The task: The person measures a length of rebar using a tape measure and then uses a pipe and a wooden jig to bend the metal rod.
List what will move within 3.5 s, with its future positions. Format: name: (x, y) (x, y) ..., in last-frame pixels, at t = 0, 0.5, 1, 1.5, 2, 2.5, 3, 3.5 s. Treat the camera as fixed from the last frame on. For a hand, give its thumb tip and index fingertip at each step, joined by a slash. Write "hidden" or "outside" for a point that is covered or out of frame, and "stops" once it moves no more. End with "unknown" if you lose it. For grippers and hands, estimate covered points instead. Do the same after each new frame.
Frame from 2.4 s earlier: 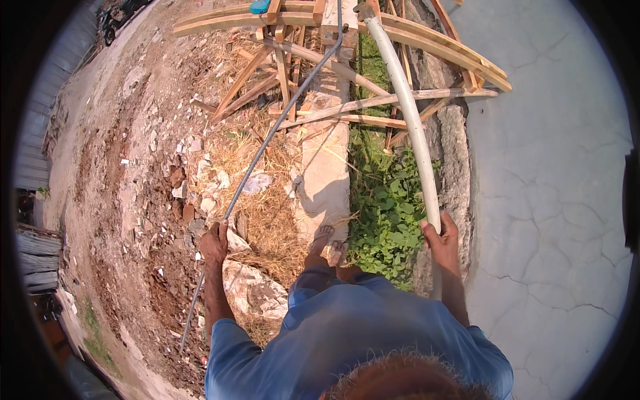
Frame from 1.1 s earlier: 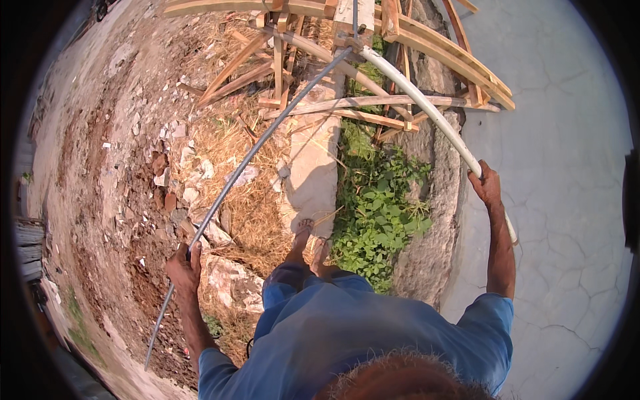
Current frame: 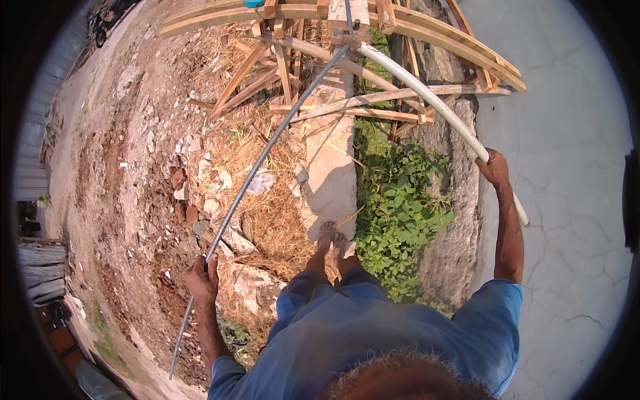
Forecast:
bent steel rebar rod: (346, 48) (345, 49) (349, 46) (344, 48) (340, 44) (321, 51) (123, 113) (294, 40)
white pipe bending lever: (448, 114) (445, 119) (454, 118) (459, 117) (441, 144) (460, 167) (467, 172) (432, 183)
left hand: (213, 256)/(205, 269) (212, 256)/(203, 265) (190, 283)/(187, 290) (173, 270)/(170, 282) (114, 201)/(108, 214) (119, 163)/(111, 174) (123, 115)/(116, 115) (121, 142)/(112, 145)
right hand: (477, 162)/(480, 158) (498, 207)/(505, 209) (509, 217)/(514, 217) (506, 221)/(509, 221) (459, 270)/(465, 271) (437, 309)/(443, 311) (406, 324)/(418, 330) (396, 319)/(407, 322)

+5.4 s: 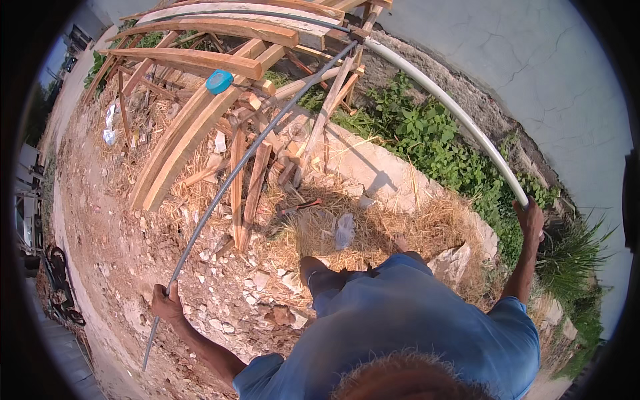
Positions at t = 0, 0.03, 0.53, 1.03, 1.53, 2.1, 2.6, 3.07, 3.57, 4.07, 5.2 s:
bent steel rebar rod: (352, 45) (353, 45) (368, 47) (368, 48) (355, 54) (326, 63) (323, 47) (344, 48) (387, 10) (371, 6) hidden
white pipe bending lever: (466, 121) (466, 120) (472, 110) (472, 106) (460, 153) (400, 207) (409, 238) (421, 168) hidden hidden hidden
left hand: (175, 279)/(166, 293) (176, 281)/(167, 295) (191, 288)/(181, 303) (206, 283)/(197, 290) (224, 228)/(222, 238) (220, 224)/(208, 241) (208, 216)/(200, 236) (214, 218)/(203, 234) (80, 75)/(48, 98) outside (271, 1)/(278, 13)
right hand: (518, 203)/(526, 199) (517, 199)/(526, 195) (504, 149)/(508, 143) (504, 143)/(509, 137) (480, 193)/(488, 188) (412, 227)/(415, 227) (425, 274)/(428, 272) (417, 168)/(418, 166) (243, 22)/(224, 10) unknown

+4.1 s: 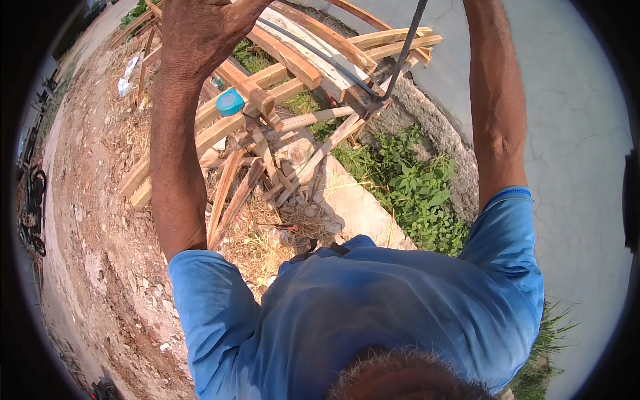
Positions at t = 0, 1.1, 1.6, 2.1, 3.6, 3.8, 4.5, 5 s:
bent steel rebar rod: (385, 97) hidden (475, 136) (394, 157) (359, 155) (376, 161) (375, 123) (396, 127)
left hand: outside (299, 29)/(304, 42) (315, 17)/(332, 21) (164, 51)/(188, 47) (69, 258)/(91, 222) (54, 285)/(66, 258) (78, 269)/(81, 250) (92, 293)/(100, 284)

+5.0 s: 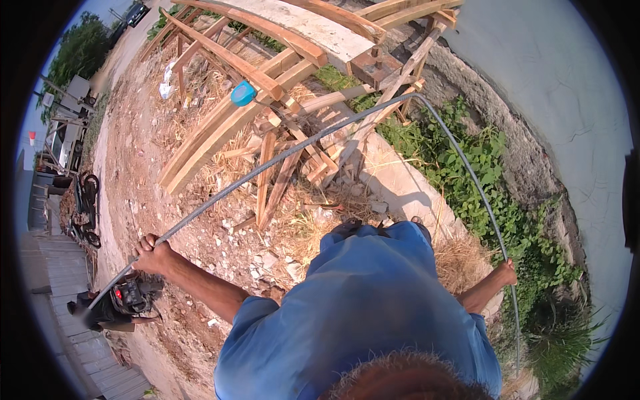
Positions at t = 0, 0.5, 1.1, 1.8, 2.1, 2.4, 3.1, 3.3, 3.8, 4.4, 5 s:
bent steel rebar rod: (417, 95) (406, 45) (308, 25) (301, 6) (303, 8) (301, 5) (289, 8) (281, 11) (265, 12) (253, 10) (251, 17)
left hand: (130, 258)/(136, 251) (115, 244)/(120, 230) (145, 198)/(149, 186) (144, 208)/(145, 203) (149, 199)/(150, 195) (143, 187)/(145, 184) (151, 179)/(156, 175) (141, 193)/(144, 189) (147, 171)/(152, 169) (154, 169)/(156, 169) (147, 173)/(153, 180)
right hand: (516, 282)/(513, 273) (562, 277)/(558, 262) (544, 179)/(532, 157) (530, 171)/(519, 166) (508, 168)/(498, 163) (499, 179)/(487, 173) (488, 136)/(474, 128) (478, 124)/(465, 118) (454, 97)/(442, 91) (460, 103)/(443, 99) (472, 122)/(487, 126)

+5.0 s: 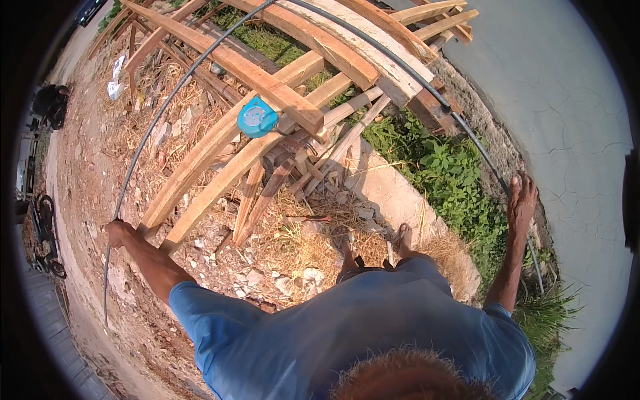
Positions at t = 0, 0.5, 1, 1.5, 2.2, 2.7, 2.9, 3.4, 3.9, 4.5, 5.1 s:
bent steel rebar rod: (275, 1) outside outside outside outside outside outside outside outside outside outside
left hand: (110, 227)/(119, 233) (100, 215)/(106, 214) (110, 212)/(117, 208) (106, 217)/(107, 217) (111, 221)/(116, 222) (116, 226)/(121, 227) (120, 220)/(127, 221) (132, 206)/(136, 202) (177, 208)/(177, 207) (210, 225)/(208, 218) (243, 260)/(245, 261)
right hand: (511, 179)/(516, 177) (510, 191)/(510, 191) (509, 190)/(510, 200) (508, 187)/(510, 189) (508, 164)/(510, 164) (417, 118)/(420, 109) (351, 110)/(357, 101) (351, 97)/(358, 88) (475, 125)/(483, 120) (485, 129)/(494, 123) (451, 168)/(453, 171)

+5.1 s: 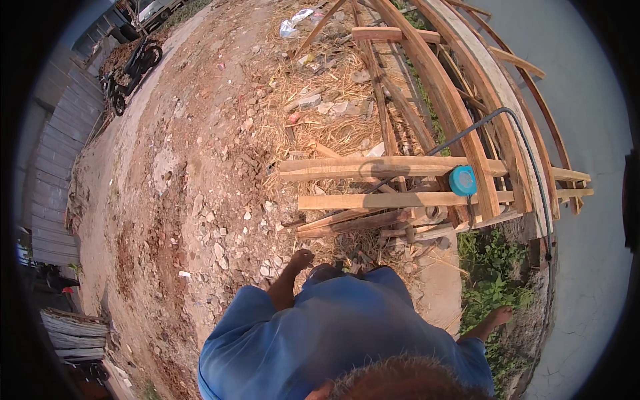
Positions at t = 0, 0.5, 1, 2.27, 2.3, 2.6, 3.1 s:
left hand: (307, 253)/(306, 255) (281, 257)/(280, 253) (248, 301)/(252, 303) (185, 310)/(187, 310) (186, 312)/(189, 312) (173, 324)/(175, 324) (113, 288)/(115, 287)
right hand: (500, 294)/(499, 297) (483, 139)/(399, 68) (208, 157)/(204, 159) (158, 222)/(161, 222) (156, 225)/(159, 225) (155, 230)/(158, 230) (140, 245)/(143, 246)

